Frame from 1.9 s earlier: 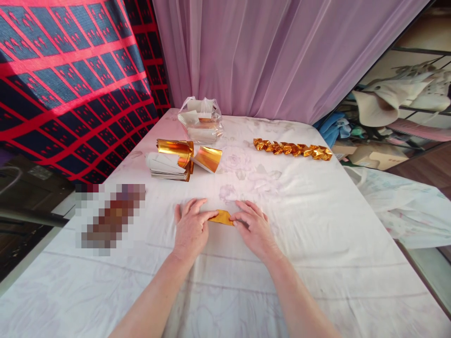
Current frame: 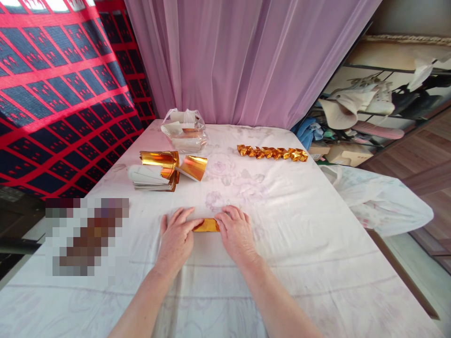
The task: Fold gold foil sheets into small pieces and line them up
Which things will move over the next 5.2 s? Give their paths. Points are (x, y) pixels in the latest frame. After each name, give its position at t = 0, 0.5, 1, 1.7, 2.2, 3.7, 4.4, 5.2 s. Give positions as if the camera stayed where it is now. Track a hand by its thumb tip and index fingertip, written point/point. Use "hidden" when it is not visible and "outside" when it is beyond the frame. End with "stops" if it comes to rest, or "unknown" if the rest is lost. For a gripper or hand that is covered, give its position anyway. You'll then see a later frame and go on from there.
left hand: (184, 230)/(203, 221) (192, 225)/(203, 221) (193, 230)/(203, 221) (196, 226)/(202, 221) (194, 224)/(197, 221) (195, 227)/(199, 224) (195, 225)/(195, 230) (197, 227)/(196, 235)
right hand: (220, 220)/(215, 219) (220, 219)/(214, 218) (222, 220)/(217, 218) (221, 224)/(215, 222) (224, 222)/(216, 219) (224, 220)/(220, 217) (222, 222)/(219, 226) (224, 223)/(221, 229)

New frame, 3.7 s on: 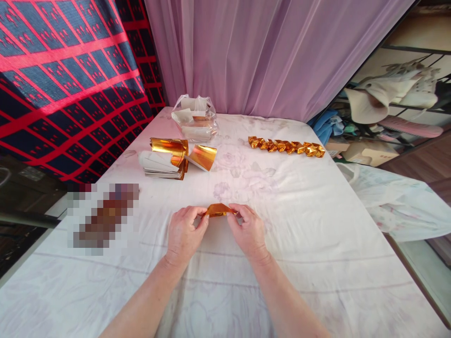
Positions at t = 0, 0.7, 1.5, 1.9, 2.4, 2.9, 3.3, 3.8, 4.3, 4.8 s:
folded gold foil piece: (218, 210) (215, 216) (216, 218) (217, 219) (215, 219) (215, 219) (215, 219) (217, 219) stops
left hand: (202, 216)/(206, 213) (202, 214)/(202, 218) (203, 216)/(203, 223) (204, 216)/(203, 224) (204, 215)/(202, 224) (204, 216)/(204, 225) (204, 215)/(201, 225) (205, 217)/(204, 227) stops
right hand: (231, 212)/(227, 208) (229, 213)/(225, 217) (231, 214)/(228, 220) (229, 215)/(226, 219) (227, 216)/(224, 221) (227, 215)/(225, 222) (228, 216)/(225, 224) (230, 214)/(229, 225) (228, 215)/(225, 215) (228, 214)/(223, 219)

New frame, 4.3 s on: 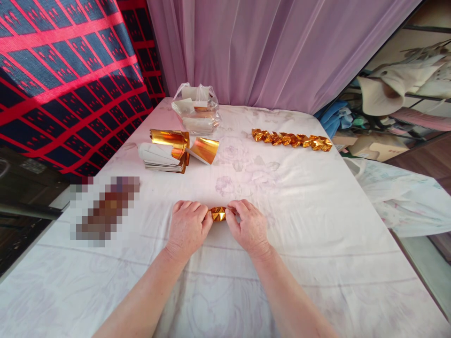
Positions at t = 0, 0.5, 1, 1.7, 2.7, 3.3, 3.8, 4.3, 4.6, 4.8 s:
right hand: (230, 209)/(227, 209) (230, 208)/(225, 213) (229, 209)/(226, 212) (229, 210)/(226, 212) (231, 209)/(228, 215) (232, 209)/(228, 215) (232, 209)/(229, 215) (230, 212)/(229, 219) stops

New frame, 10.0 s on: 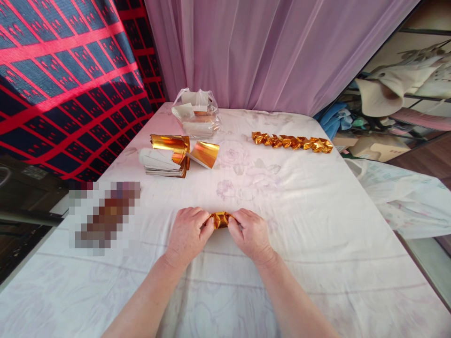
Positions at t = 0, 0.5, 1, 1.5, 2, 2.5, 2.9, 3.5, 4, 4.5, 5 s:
folded gold foil piece: (221, 220) (220, 219) (220, 220) (220, 213) (220, 213) (220, 214) (219, 213) (227, 194) (239, 152) (245, 139) (246, 136)
left hand: (209, 218)/(205, 230) (208, 217)/(206, 229) (209, 219)/(207, 229) (211, 216)/(209, 221) (209, 218)/(211, 209) (206, 216)/(212, 211) (206, 214)/(211, 211) (205, 197)/(209, 189) (198, 188)/(203, 185) stops
right hand: (234, 216)/(234, 229) (233, 216)/(233, 228) (232, 216)/(231, 224) (232, 214)/(229, 217) (233, 215)/(230, 212) (234, 217)/(231, 218) (232, 217)/(231, 218) (241, 199)/(239, 199) (247, 158)/(244, 159) (251, 145)/(248, 147) (245, 145)/(244, 144)

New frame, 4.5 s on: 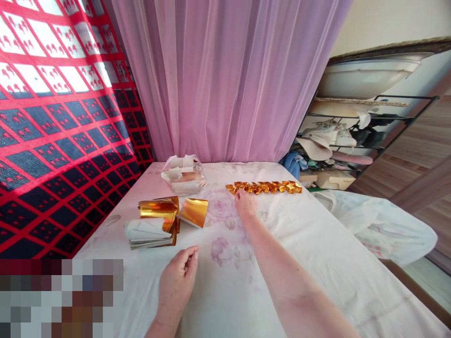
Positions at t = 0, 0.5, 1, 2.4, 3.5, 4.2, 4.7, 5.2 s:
gold foil sheet with white back: (194, 211) (194, 211) (194, 211) (194, 217) (221, 250) (223, 248) (232, 252) (227, 251)
left hand: (194, 254)/(198, 250) (195, 254)/(199, 251) (195, 254)/(199, 251) (191, 252)/(196, 247) (208, 267)/(209, 262) (208, 272)/(203, 243) (203, 266)/(202, 248) (211, 272)/(213, 253)
right hand: (238, 194)/(236, 196) (232, 195)/(232, 194) (231, 204)/(227, 205) (208, 234)/(205, 235) (242, 235)/(237, 231) (240, 225)/(237, 228) (244, 227)/(240, 224) (243, 235)/(237, 232)

